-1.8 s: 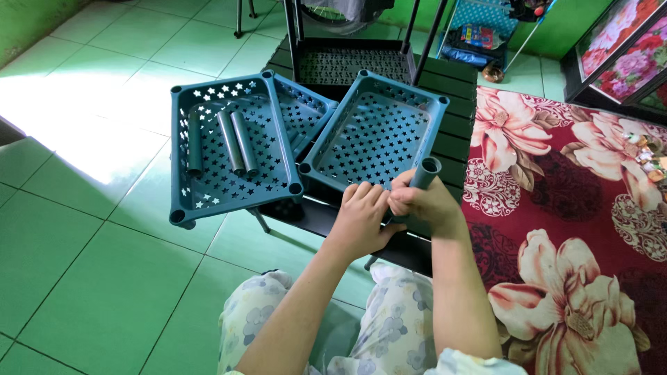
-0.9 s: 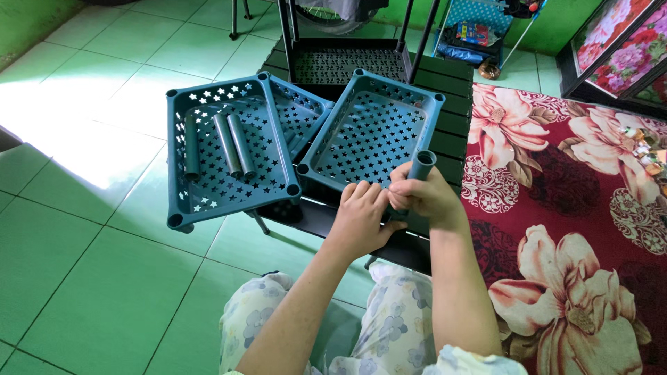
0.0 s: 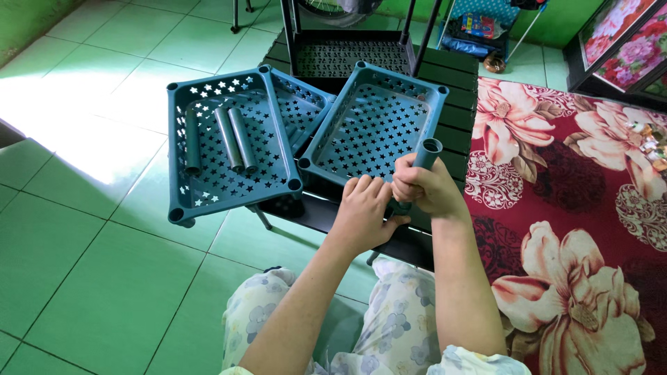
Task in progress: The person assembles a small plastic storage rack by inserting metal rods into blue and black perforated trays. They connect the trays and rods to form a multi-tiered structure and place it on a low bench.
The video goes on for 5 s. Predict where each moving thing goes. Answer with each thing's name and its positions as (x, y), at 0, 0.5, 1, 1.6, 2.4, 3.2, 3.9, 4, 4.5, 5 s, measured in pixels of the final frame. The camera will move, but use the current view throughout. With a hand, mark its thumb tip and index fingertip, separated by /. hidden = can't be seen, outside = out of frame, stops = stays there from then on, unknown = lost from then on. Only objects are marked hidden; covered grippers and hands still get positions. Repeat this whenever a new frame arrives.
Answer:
blue perforated tray with open corner sockets: (232, 144) (232, 144) (232, 144) (241, 133) (231, 133) (275, 162) (412, 120) (423, 122) (404, 127) (394, 131)
short blue tube: (421, 170) (441, 164) (362, 121) (236, 120) hidden hidden hidden hidden hidden hidden
left hand: (406, 222)/(388, 198) (407, 224)/(385, 203) (383, 226)/(368, 186) (191, 191)/(176, 179) (177, 208)/(175, 186) (207, 238)/(215, 214) (225, 220)/(232, 209) (232, 207)/(231, 198) (243, 193)/(228, 187) (245, 195)/(228, 189)
right hand: (401, 172)/(419, 184) (456, 160)/(453, 170) (369, 118)/(358, 98) (219, 135)/(228, 128) (298, 170)/(301, 161) (338, 214)/(336, 190) (459, 182)/(455, 172) (464, 184)/(463, 172) (439, 182)/(440, 176) (429, 183)/(431, 181)

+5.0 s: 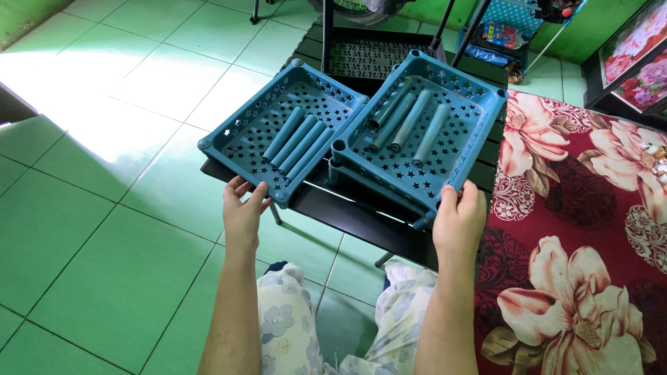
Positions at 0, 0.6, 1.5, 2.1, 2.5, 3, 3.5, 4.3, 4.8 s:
blue perforated tray with open corner sockets: (421, 130) (422, 131) (416, 127) (421, 138) (378, 149) (354, 132) (356, 177) stops
blue perforated tray with capped corners: (285, 132) (285, 132) (282, 129) (257, 140) (174, 141) (199, 117) (335, 95) (340, 106) (339, 114)
blue perforated tray with feet: (375, 190) (375, 190) (375, 190) (379, 193) (384, 188) (359, 175) (349, 180) stops
left hand: (262, 183)/(245, 176) (261, 183)/(246, 175) (261, 182)/(247, 178) (246, 183)/(237, 183) (146, 208)/(135, 200) (127, 185)/(130, 173) (240, 132)/(239, 129) (260, 134)/(259, 126) (261, 142)/(253, 128)
right hand: (451, 185)/(452, 183) (447, 189)/(450, 184) (446, 185)/(453, 178) (438, 186)/(454, 172) (358, 197)/(374, 185) (317, 180)/(332, 166) (495, 93)/(462, 96) (446, 140)/(436, 133) (439, 145)/(434, 139)

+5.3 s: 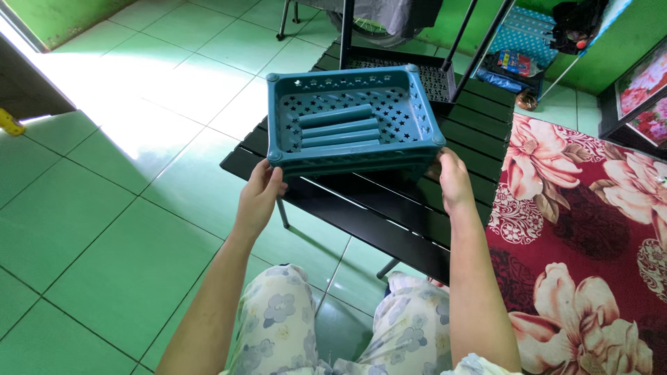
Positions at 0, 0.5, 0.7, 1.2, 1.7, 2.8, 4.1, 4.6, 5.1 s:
blue perforated tray with open corner sockets: (354, 167) (317, 166) (312, 169) (310, 164) (311, 165) (307, 168) hidden hidden hidden
blue perforated tray with capped corners: (350, 117) (333, 118) (329, 126) (326, 127) (326, 123) (323, 126) (336, 115) stops
blue perforated tray with feet: (352, 175) (316, 176) (312, 179) (310, 174) (310, 174) (307, 177) hidden hidden hidden
left hand: (277, 171)/(277, 160) (238, 127)/(250, 125) (236, 131)/(247, 129) (246, 134)/(231, 113) (230, 135)/(228, 118) (227, 120)/(239, 127) (216, 92)/(191, 76) (243, 35)/outside outside
right hand: (444, 154)/(428, 151) (392, 196)/(395, 178) (389, 206)/(390, 190) (410, 124)/(413, 103) (422, 129)/(429, 114) (388, 181)/(391, 168) (394, 178)/(418, 166) (415, 79)/(438, 52) outside

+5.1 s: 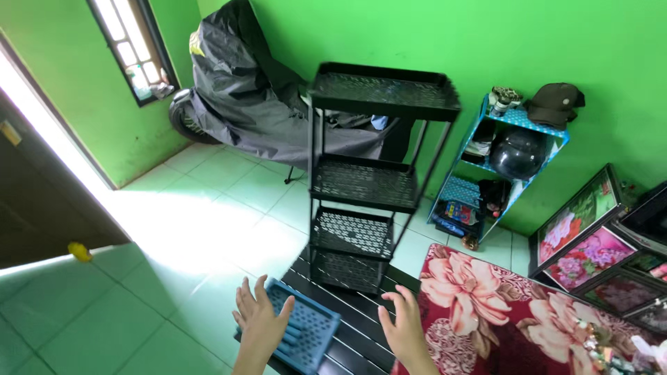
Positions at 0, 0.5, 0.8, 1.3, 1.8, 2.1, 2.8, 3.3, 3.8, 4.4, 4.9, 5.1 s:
black perforated tray with hooks: (384, 91) (384, 91) (384, 91) (384, 91) (384, 91) (384, 91) (384, 91) (382, 88) (391, 77) (399, 70) (372, 119) (358, 176)
left hand: (294, 299)/(264, 277) (337, 321)/(300, 293) (351, 297)/(316, 267) (382, 291)/(346, 274) (387, 302)/(352, 287) (397, 290)/(365, 277) (380, 136)/(343, 147) (416, 104)/(392, 104) (412, 94)/(397, 93) (413, 91)/(394, 86) (401, 155)/(355, 137) (400, 214)/(343, 207)
right hand: (379, 308)/(386, 296) (412, 304)/(418, 282) (413, 286)/(417, 270) (429, 250)/(427, 241) (435, 248)/(429, 256) (442, 232)/(435, 238) (420, 153)/(412, 142) (435, 140)/(419, 143) (416, 140)/(415, 156) (413, 140)/(413, 155) (433, 150)/(431, 132) (501, 162)/(514, 143)

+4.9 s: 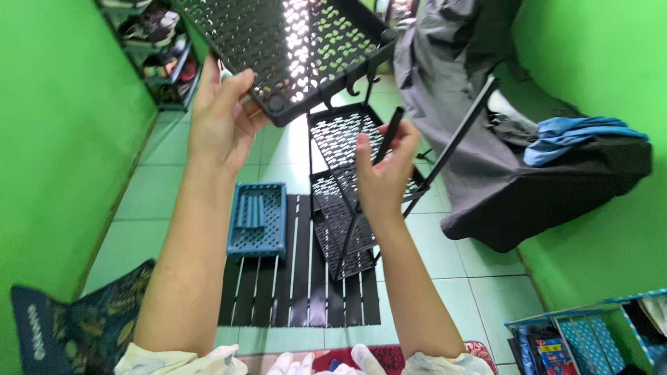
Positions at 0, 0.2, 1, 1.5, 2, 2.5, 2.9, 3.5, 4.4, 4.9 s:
black perforated tray with hooks: (292, 44) (242, 87) (248, 225) (286, 274) (292, 288) (293, 290) (297, 292) (299, 304) stops
left hand: (248, 76)/(234, 36) (220, 130)/(194, 89) (271, 289)/(229, 261) (255, 357)/(223, 349) outside outside outside (272, 303)/(263, 288) (387, 233)/(376, 202) (381, 238)/(380, 210)
right hand: (361, 136)/(390, 122) (393, 198)/(432, 191) (306, 286)/(312, 265) (335, 295)/(337, 283) (333, 299)/(336, 284) (336, 300)/(341, 291) (336, 303)/(343, 294) (365, 280)/(373, 266) (386, 214)/(396, 188) (376, 202)/(378, 203)

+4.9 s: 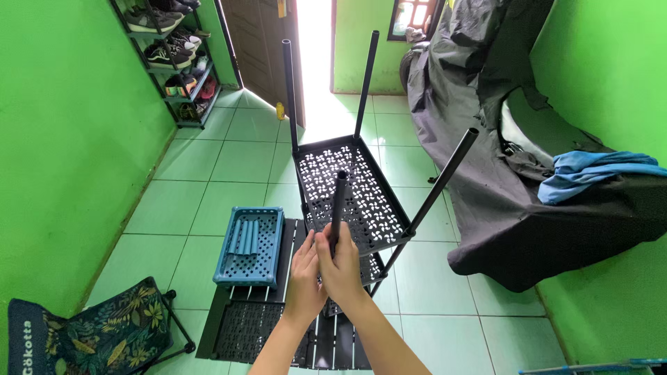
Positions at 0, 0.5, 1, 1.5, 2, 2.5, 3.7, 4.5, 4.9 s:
long black rod: (337, 217) (341, 215) (339, 214) (345, 208) (366, 192) (253, 225) (308, 218) (307, 218) (265, 206)
long black rod: (443, 180) (443, 180) (443, 180) (443, 180) (443, 180) (443, 180) (424, 167) (445, 156) (322, 215)
left hand: (331, 272)/(329, 242) (330, 272)/(329, 247) (330, 271)/(329, 249) (330, 271)/(330, 250) (334, 268)/(331, 245) (282, 246)/(293, 242) (346, 256)/(319, 219) (344, 256)/(315, 223) (290, 233)/(286, 218)
right hand: (320, 235)/(324, 235) (324, 226)/(325, 241) (319, 230)/(325, 248) (324, 228)/(328, 247) (333, 219)/(342, 236) (301, 265)/(291, 253) (404, 195)/(401, 201) (409, 186)/(412, 198) (325, 239)/(326, 207)

